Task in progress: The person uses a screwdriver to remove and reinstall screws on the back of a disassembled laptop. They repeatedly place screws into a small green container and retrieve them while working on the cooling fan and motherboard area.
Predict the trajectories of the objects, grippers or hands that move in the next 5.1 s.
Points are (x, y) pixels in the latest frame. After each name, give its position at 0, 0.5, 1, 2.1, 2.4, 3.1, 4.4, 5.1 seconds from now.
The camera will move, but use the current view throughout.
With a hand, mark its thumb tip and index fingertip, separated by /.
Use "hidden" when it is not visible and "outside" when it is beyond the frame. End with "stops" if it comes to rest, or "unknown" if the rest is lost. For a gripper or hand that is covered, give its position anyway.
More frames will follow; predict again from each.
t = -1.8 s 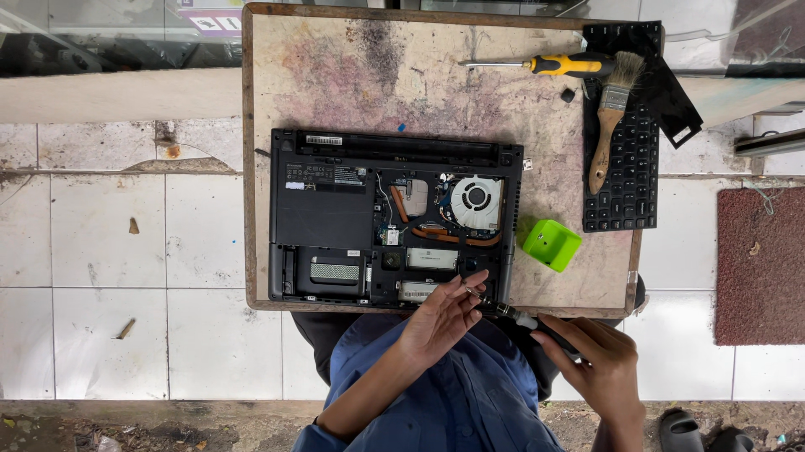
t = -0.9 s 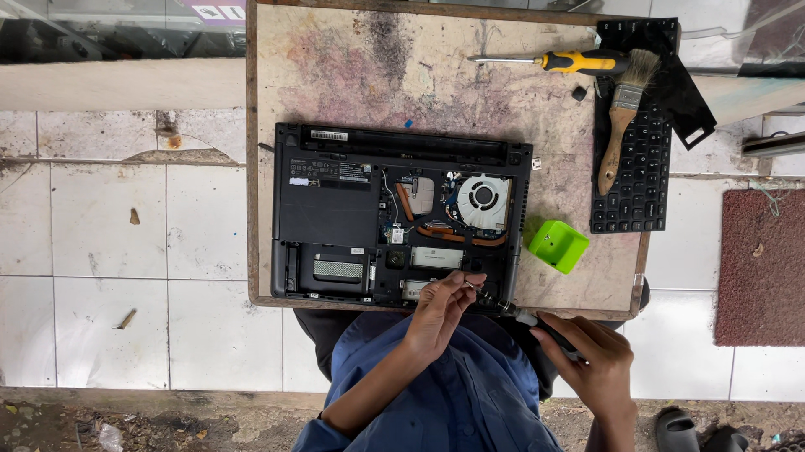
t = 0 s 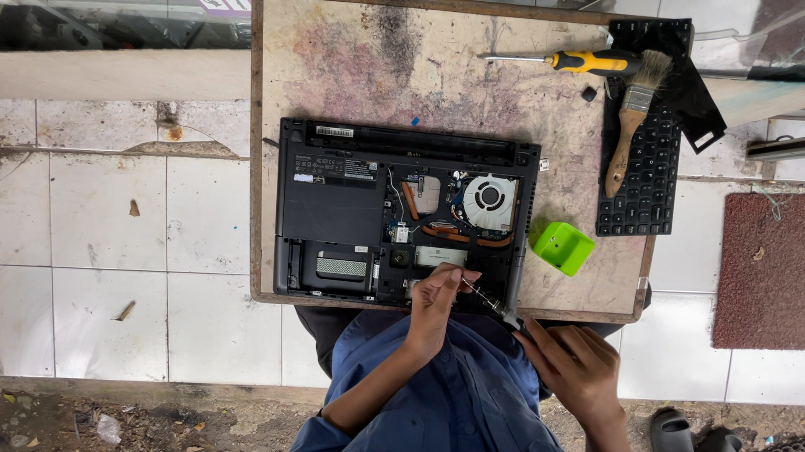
black and gray precision screwdriver: (514, 321) (530, 306) (538, 199) (502, 187) (496, 186) (492, 187) hidden hidden
left hand: (459, 273)/(476, 274) (464, 278)/(479, 264) (471, 267)/(484, 237) (488, 321)/(485, 239) stops
right hand: (516, 335)/(524, 320) (531, 319)/(542, 303) (542, 208)/(537, 191) (502, 193)/(506, 175) (494, 193)/(499, 174) (493, 195)/(497, 174) (504, 156)/(480, 166) (490, 158)/(486, 186)

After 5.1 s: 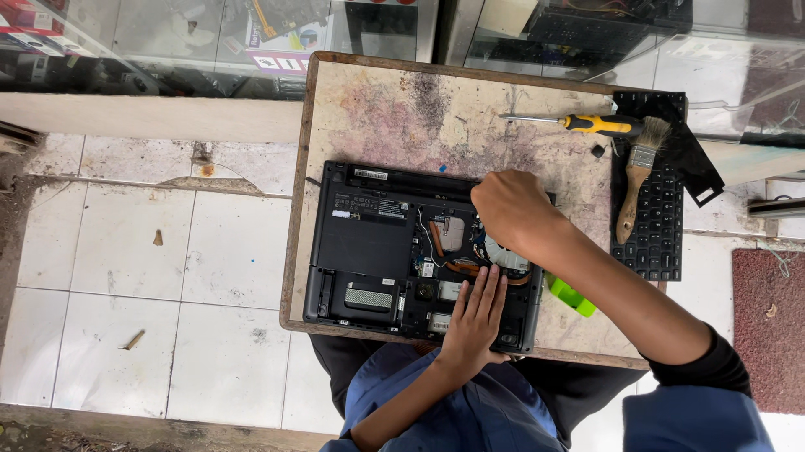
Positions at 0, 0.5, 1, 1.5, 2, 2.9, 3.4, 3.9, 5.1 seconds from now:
black and gray precision screwdriver: hidden hidden hidden hidden hidden (595, 294) (680, 334) (665, 341) (654, 322)
left hand: (507, 363)/(505, 278) (509, 364)/(505, 278) (507, 363)/(505, 278) (508, 364)/(506, 280) (509, 364)/(506, 280) (520, 316)/(498, 273) (584, 294)/(597, 287) (574, 305)/(609, 270) (572, 313)/(602, 265)
right hand: (513, 204)/(510, 228) (491, 206)/(507, 224) (518, 200)/(508, 212) (528, 201)/(511, 224) (535, 207)/(523, 229) (608, 304)/(626, 311) (693, 346)/(699, 354) (668, 346)/(673, 353) (655, 325)/(673, 345)

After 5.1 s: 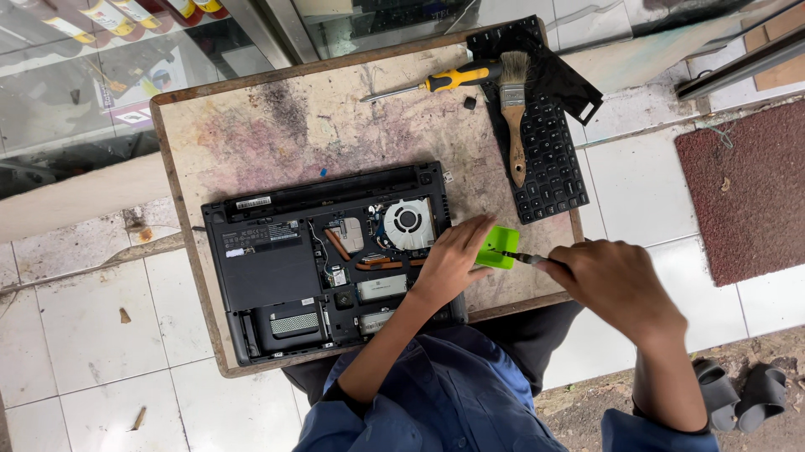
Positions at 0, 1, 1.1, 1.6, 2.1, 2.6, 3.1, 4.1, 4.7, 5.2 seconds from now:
black and gray precision screwdriver: (542, 262) (552, 265) (555, 265) (537, 275) (443, 280) (426, 286) (416, 287) (397, 221) (388, 219) (381, 222)
left hand: (489, 271)/(493, 218) (490, 248)/(492, 244) (498, 254)/(494, 236) (475, 258)/(478, 251) (378, 252)/(385, 242) (369, 253)/(379, 242) (358, 255)/(371, 247) (423, 283)/(374, 239) stops
right hand: (540, 267)/(566, 278) (561, 276)/(564, 265) (563, 276)/(568, 264) (546, 284)/(547, 273) (452, 287)/(448, 270) (434, 295)/(435, 280) (417, 299)/(421, 284) (395, 230)/(399, 212) (388, 227)/(392, 212) (385, 230)/(391, 215)

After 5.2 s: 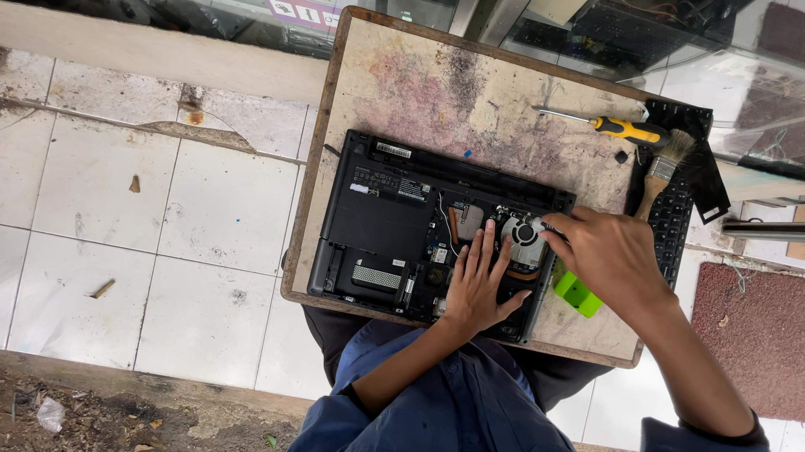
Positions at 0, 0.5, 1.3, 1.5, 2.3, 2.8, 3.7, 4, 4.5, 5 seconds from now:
black and gray precision screwdriver: (541, 225) (536, 227) (533, 225) (534, 217) (552, 214) (578, 301) (581, 330) (583, 335) (598, 329) (611, 317)
left hand: (530, 291)/(509, 236) (529, 292)/(508, 237) (529, 291)/(507, 238) (529, 291)/(507, 237) (524, 285)/(499, 237) (491, 254)/(516, 264) (504, 289)/(516, 278) (506, 296)/(518, 287) (511, 289)/(522, 282) (522, 291)/(530, 258)
right hand: (544, 234)/(551, 223) (540, 233)/(554, 235) (538, 230)/(556, 236) (539, 227)/(555, 220) (567, 207)/(574, 215) (594, 312)/(595, 299) (597, 338)/(597, 331) (594, 347)/(603, 339) (577, 313)/(584, 310) (568, 289)/(580, 288)

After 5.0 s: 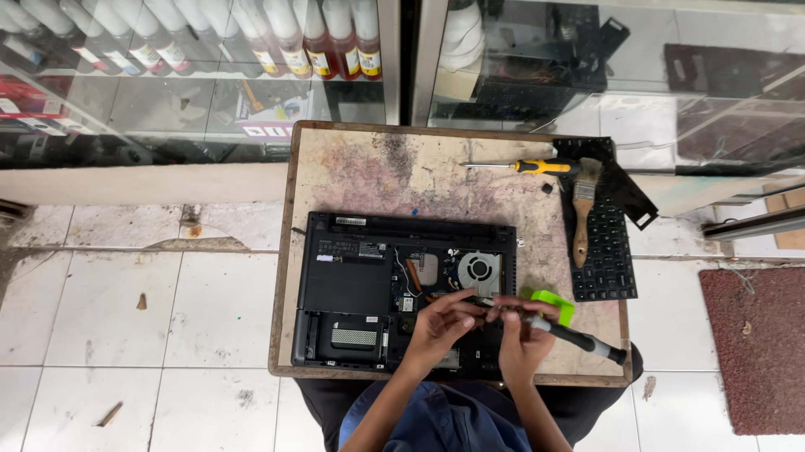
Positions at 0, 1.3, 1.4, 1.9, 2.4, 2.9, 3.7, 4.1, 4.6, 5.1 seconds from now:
black and gray precision screwdriver: (553, 329) (493, 252) (490, 247) (491, 245) (491, 247) (494, 250) (455, 245) (463, 236) (477, 241) (474, 243)
left hand: (472, 321)/(475, 291) (456, 290)/(436, 263) (455, 291)/(434, 264) (452, 290)/(431, 263) (451, 289)/(429, 264) (495, 255)/(487, 228) (478, 242)/(476, 212) (475, 243)/(475, 218) (457, 261)/(468, 206) (466, 253)/(464, 248)
right hand: (511, 311)/(523, 309) (455, 248)/(467, 240) (455, 248)/(465, 239) (453, 247)/(465, 237) (450, 247)/(462, 246) (458, 253)/(466, 258) (457, 247)/(467, 261) (455, 243)/(457, 249) (460, 250)/(467, 237) (478, 256)/(464, 236)

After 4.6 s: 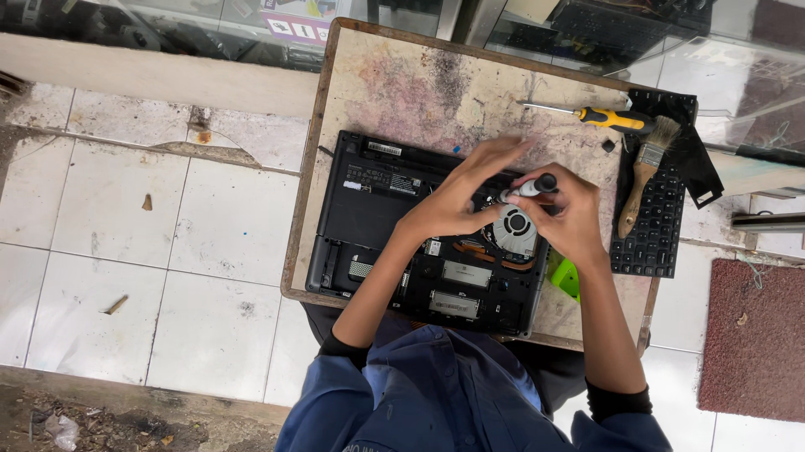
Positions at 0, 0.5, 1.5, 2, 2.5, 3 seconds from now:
black and gray precision screwdriver: (528, 188) (525, 190) hidden hidden hidden (507, 196)
left hand: (503, 208)/(536, 144) (509, 201)/(508, 194) (398, 214)/(405, 208) (400, 213)/(405, 208) stops
right hand: (506, 196)/(518, 182) (532, 205)/(523, 179) (495, 195)/(506, 212) (493, 196)/(506, 213) (503, 193)/(515, 209) (524, 199)/(529, 204)

